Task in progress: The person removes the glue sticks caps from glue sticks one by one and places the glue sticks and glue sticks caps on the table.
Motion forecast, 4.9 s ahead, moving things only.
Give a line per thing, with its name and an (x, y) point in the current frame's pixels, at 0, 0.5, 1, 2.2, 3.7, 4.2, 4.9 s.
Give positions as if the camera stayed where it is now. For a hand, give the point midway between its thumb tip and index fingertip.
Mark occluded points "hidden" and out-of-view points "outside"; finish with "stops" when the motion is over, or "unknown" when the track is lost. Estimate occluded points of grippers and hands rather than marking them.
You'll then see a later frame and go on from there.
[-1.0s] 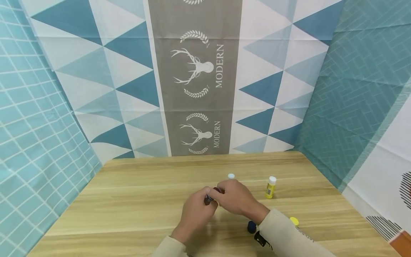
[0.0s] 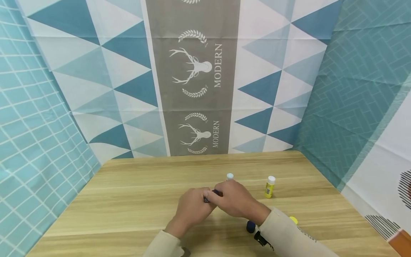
black glue stick: (206, 199) (205, 198) (204, 195) (197, 192) stops
dark navy glue stick cap: (216, 193) (215, 192) (212, 193) (224, 193) (217, 233) (215, 236) (215, 236)
left hand: (209, 205) (207, 203) (205, 203) (195, 201) (196, 200) (199, 199) (205, 187)
right hand: (210, 200) (209, 199) (207, 201) (220, 201) (212, 243) (205, 222) (197, 199)

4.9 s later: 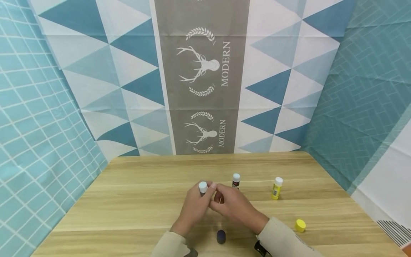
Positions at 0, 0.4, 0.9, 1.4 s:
left hand: (212, 187) (210, 186) (203, 183) (191, 186)
right hand: (204, 199) (204, 199) (202, 193) (198, 191)

